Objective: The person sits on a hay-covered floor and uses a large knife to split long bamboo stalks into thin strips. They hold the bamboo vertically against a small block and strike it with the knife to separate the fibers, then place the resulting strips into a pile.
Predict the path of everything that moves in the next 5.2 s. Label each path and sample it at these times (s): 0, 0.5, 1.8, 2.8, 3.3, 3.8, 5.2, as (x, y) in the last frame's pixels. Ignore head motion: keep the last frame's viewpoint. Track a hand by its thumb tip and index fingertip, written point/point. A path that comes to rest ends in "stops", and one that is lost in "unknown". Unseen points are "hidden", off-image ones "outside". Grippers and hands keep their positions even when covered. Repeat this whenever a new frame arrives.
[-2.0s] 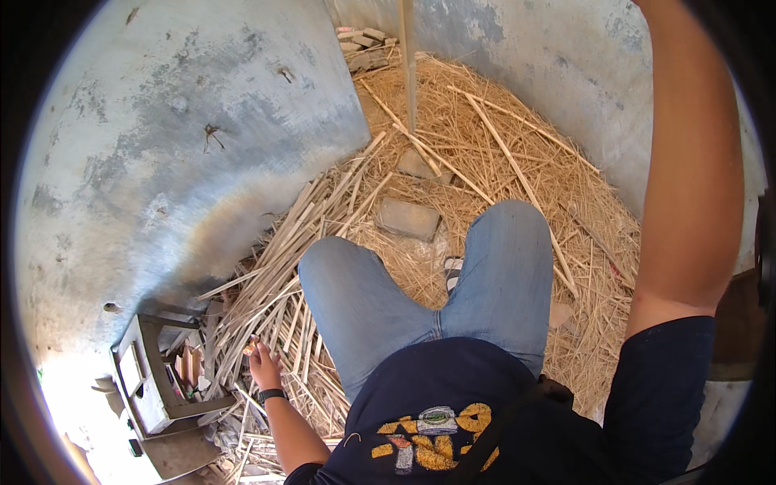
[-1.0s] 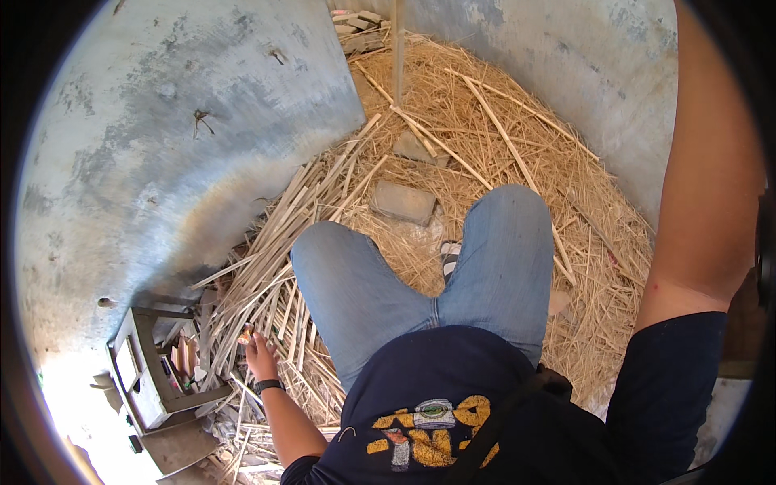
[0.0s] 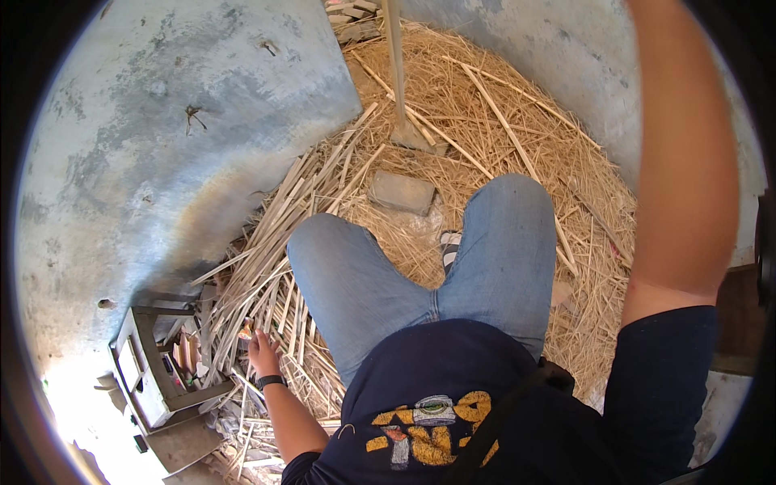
large knife: hidden outside hidden outside outside hidden (456, 1)
long bamboo stalk: (395, 65) outside (391, 41) (402, 4) (402, 41) (389, 41) (405, 66)

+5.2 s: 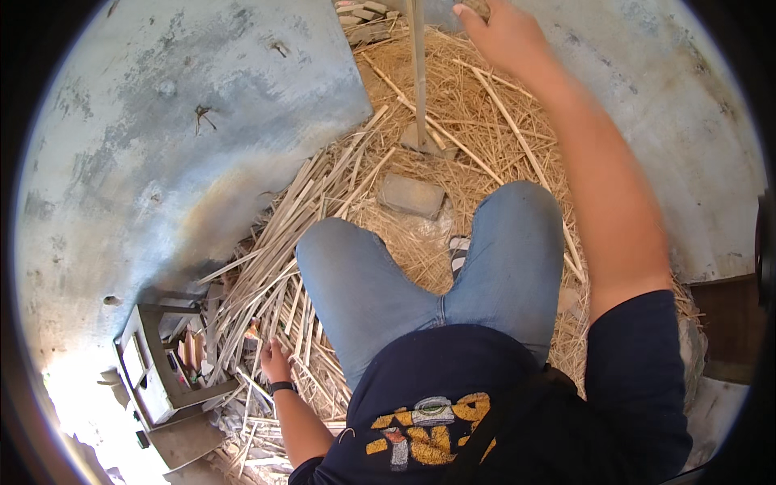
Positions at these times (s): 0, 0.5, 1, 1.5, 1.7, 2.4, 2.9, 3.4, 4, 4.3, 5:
large knife: (470, 5) outside (549, 24) outside outside outside (519, 34) outside (423, 16) outside (428, 10)
long bamboo stalk: (418, 70) (404, 24) (406, 47) (401, 56) (402, 55) (402, 59) (390, 50) (407, 45) (407, 63) (409, 55) (412, 37)
left hand: (271, 338)/(274, 340) (271, 337)/(275, 339) (269, 343)/(273, 346) (270, 342)/(274, 345) (269, 346)/(273, 349) (275, 342)/(278, 344) (276, 344)/(280, 347) (277, 347)/(283, 351) (277, 345)/(282, 349) (278, 353)/(282, 356) (280, 351)/(284, 354)
right hand: (464, 7)/(474, 7) (456, 10)/(478, 12) outside (428, 16)/(454, 14) outside (423, 10)/(445, 16) outside outside/(467, 7) (431, 25)/(451, 29) outside/(463, 4) (444, 27)/(464, 39)

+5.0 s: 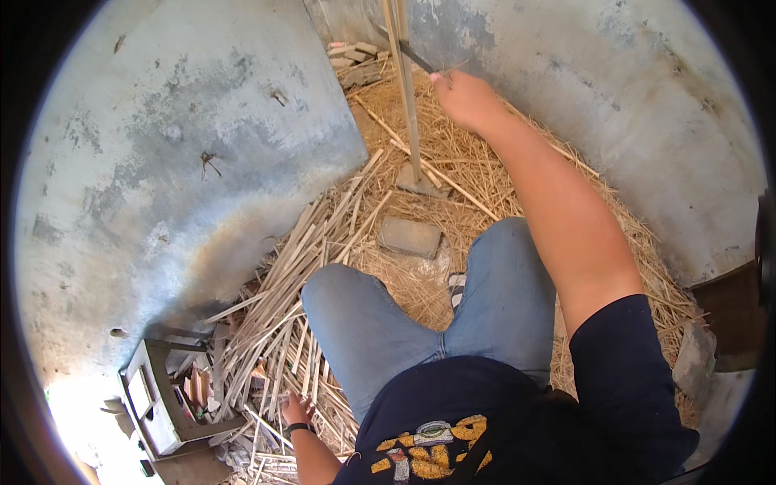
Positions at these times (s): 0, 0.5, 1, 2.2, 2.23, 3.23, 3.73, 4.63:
large knife: (418, 59) (526, 80) (409, 68) (411, 99) (413, 101) (417, 113) (424, 106) (397, 128)
long bamboo stalk: (405, 87) (395, 93) (401, 105) (390, 80) (392, 81) (401, 64) (400, 56) (348, 63)
left hand: (289, 389)/(292, 392) (290, 395)/(294, 398) (289, 395)/(296, 398) (267, 371)/(269, 373) (256, 360)/(257, 360) outside outside outside
right hand: (433, 76)/(454, 85) (444, 4)/(469, 25) (424, 84)/(443, 83) (427, 118)/(442, 121) (428, 119)/(442, 122) (454, 153)/(453, 139) (457, 150)/(452, 147) (429, 169)/(428, 173)

